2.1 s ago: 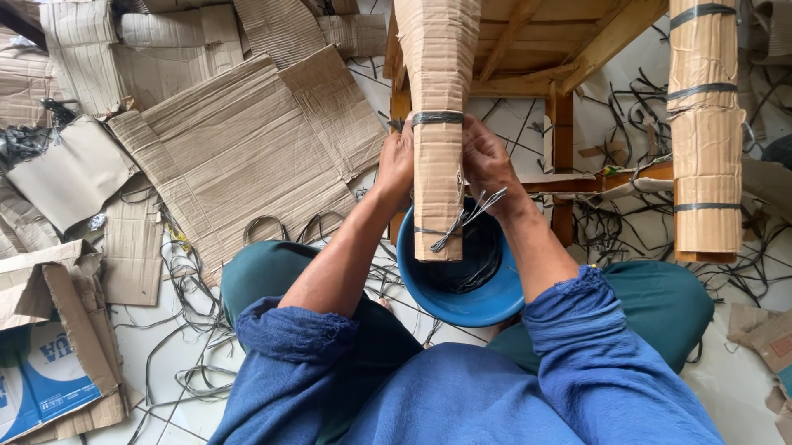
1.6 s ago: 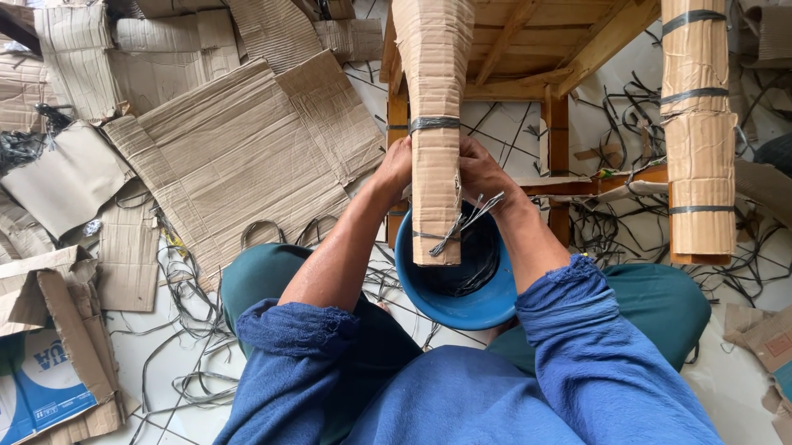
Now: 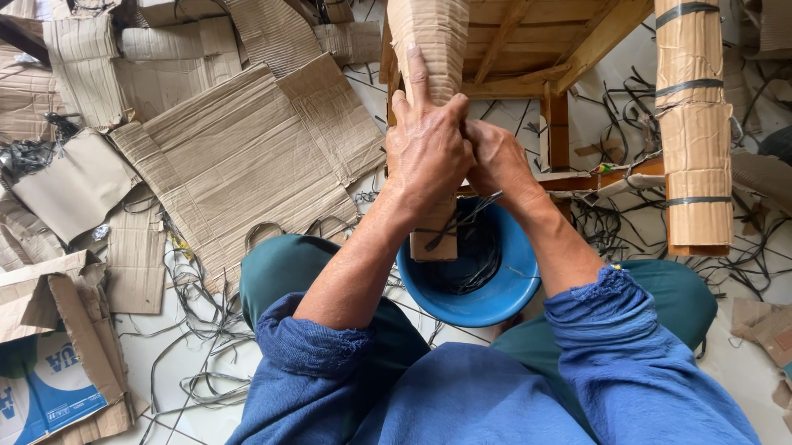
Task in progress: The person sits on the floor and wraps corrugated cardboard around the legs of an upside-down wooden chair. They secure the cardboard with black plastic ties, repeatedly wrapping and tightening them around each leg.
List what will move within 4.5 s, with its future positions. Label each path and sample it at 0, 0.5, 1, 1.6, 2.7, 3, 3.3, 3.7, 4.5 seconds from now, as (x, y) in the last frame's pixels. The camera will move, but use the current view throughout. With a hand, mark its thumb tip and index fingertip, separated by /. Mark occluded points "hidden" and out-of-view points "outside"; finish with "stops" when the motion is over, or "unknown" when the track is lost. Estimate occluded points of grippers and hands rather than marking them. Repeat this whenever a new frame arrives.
black plastic tie: (458, 121) (463, 114) (464, 112) (467, 112) (457, 110) (454, 111) (446, 103) (444, 101) (441, 124)
left hand: (454, 136)/(459, 128) (454, 136)/(460, 129) (468, 115)/(462, 109) (464, 111)/(460, 114) (460, 107)/(448, 117) (448, 105)/(443, 114) (449, 101)/(445, 109) (449, 98)/(447, 104) (418, 137)/(418, 85)
right hand: (465, 142)/(465, 152) (476, 113)/(487, 127) (468, 99)/(487, 118) (467, 92)/(484, 115) (471, 99)/(471, 114) (471, 105)/(469, 109) (454, 108)/(453, 101) (451, 113)/(454, 109) (461, 113)/(455, 113)

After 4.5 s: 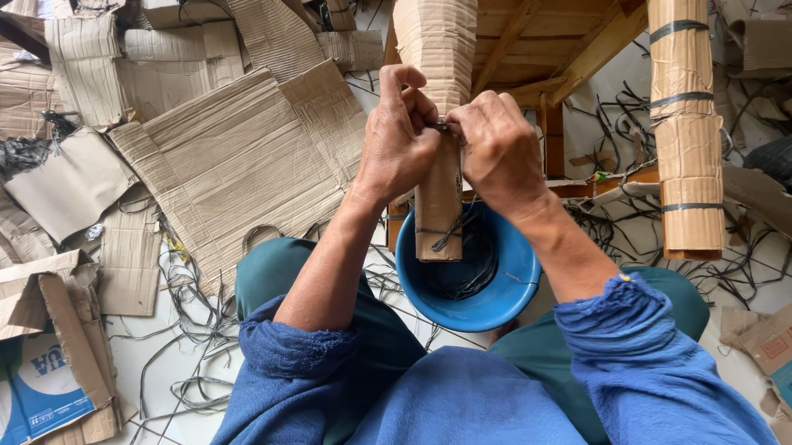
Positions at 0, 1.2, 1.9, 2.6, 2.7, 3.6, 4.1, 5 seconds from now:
black plastic tie: (443, 126) (447, 134) (457, 132) (445, 136) (448, 136) (452, 127) (489, 182) hidden
left hand: (420, 139)/(422, 88) (422, 128)/(417, 136) (443, 123)/(440, 131) (422, 153)/(445, 128) (435, 158)/(447, 127) (438, 132)/(427, 130) (454, 139)/(448, 115) (452, 134)/(441, 124)
right hand: (462, 116)/(456, 117) (482, 124)/(478, 152) (476, 123)/(471, 150) (473, 120)/(467, 146) (470, 121)/(465, 145) (459, 139)/(461, 139) (499, 182)/(506, 187) (503, 260)/(500, 266)

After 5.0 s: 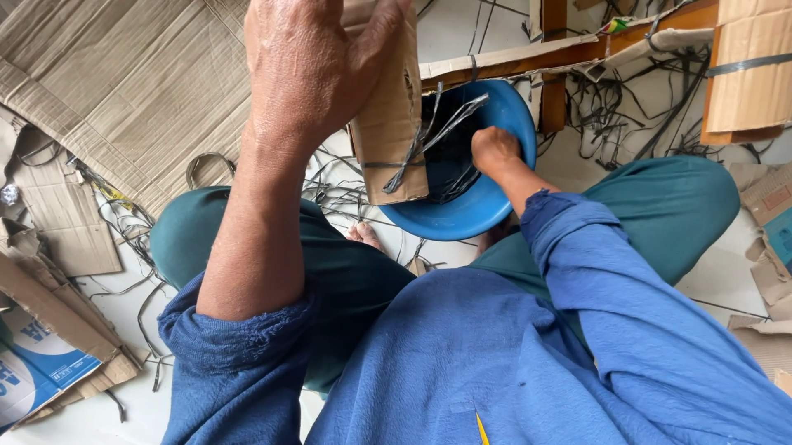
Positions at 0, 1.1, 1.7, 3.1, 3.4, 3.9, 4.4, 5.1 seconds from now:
black plastic tie: hidden (517, 90) outside outside outside outside outside outside
left hand: outside (387, 11)/outside (346, 1)/outside (409, 47)/outside (391, 13)/outside (394, 23)/outside outside outside
right hand: (491, 153)/(487, 160) (559, 76)/(563, 88) outside (350, 23)/(348, 15) outside/(393, 24) outside outside outside

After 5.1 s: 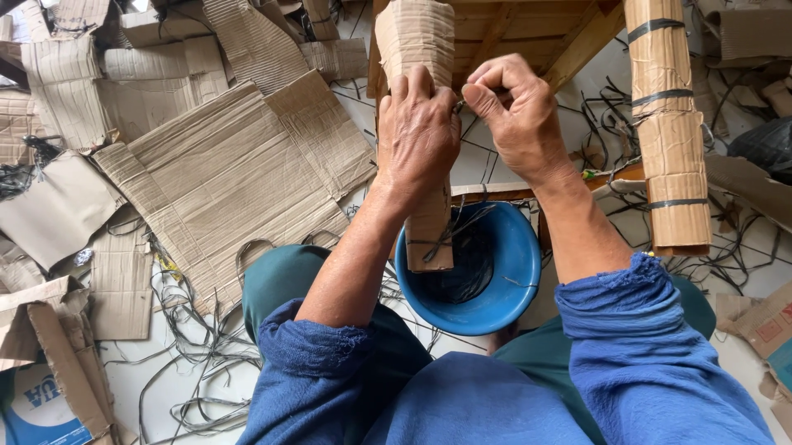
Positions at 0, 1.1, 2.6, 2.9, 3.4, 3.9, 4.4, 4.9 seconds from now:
black plastic tie: (459, 105) (456, 93) (430, 96) (432, 96) (440, 88) (435, 92) (431, 114) (439, 111)
left hand: (452, 113)/(442, 117) (447, 104)/(447, 98) (428, 75)/(407, 107) (426, 70)/(429, 95) (423, 96)/(424, 76) (428, 69)/(433, 89) (415, 109)/(411, 82) (428, 125)/(432, 103)
right hand: (463, 86)/(474, 99) (462, 91)/(454, 80) (451, 94)/(448, 82) (447, 111)/(448, 80) (439, 96)/(447, 94) (439, 98)/(444, 83) (438, 109)/(436, 113) (446, 102)/(443, 118)

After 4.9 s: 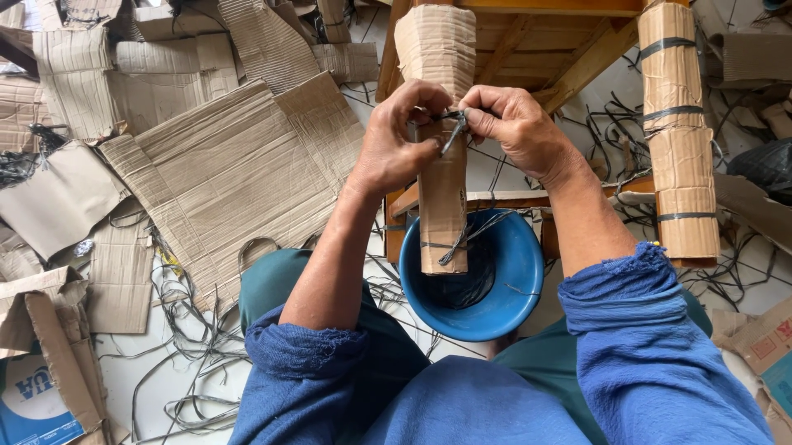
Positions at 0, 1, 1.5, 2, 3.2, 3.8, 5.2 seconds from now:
black plastic tie: (454, 120) (453, 111) (456, 106) (463, 111) (448, 100) (442, 102) hidden
left hand: (443, 133)/(448, 112) (443, 123)/(446, 102) (444, 111)/(451, 103) (447, 117)/(438, 124) (425, 105)/(411, 119) (412, 101)/(406, 122) (479, 77)/(464, 89)
right hand: (461, 112)/(457, 127) (462, 100)/(459, 112) (462, 98)/(463, 110) (472, 96)/(492, 113) (506, 66)/(499, 88) (505, 49)/(507, 79) (463, 118)/(471, 153)

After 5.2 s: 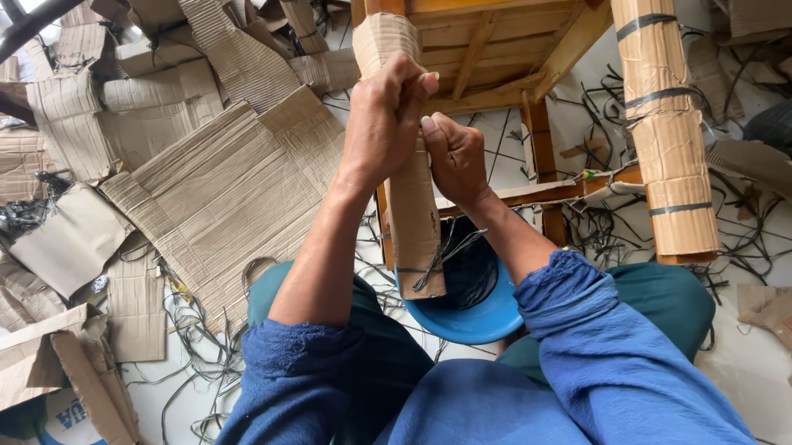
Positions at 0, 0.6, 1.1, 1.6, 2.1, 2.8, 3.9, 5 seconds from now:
black plastic tie: hidden (439, 100) (442, 91) (438, 97) (431, 97) (408, 96) (428, 103) (421, 111)
left hand: (433, 76)/(420, 91) (438, 82)/(432, 89) (420, 114)/(423, 113) (426, 110)/(423, 111) (420, 112)/(426, 73) (409, 97)/(410, 104) (428, 95)/(411, 124) (419, 95)/(408, 79)
right hand: (428, 119)/(442, 153) (422, 109)/(440, 148) (434, 97)/(446, 132) (434, 111)/(442, 135) (429, 117)/(440, 136) (421, 123)/(437, 151) (450, 61)/(450, 49) (425, 102)/(430, 109)

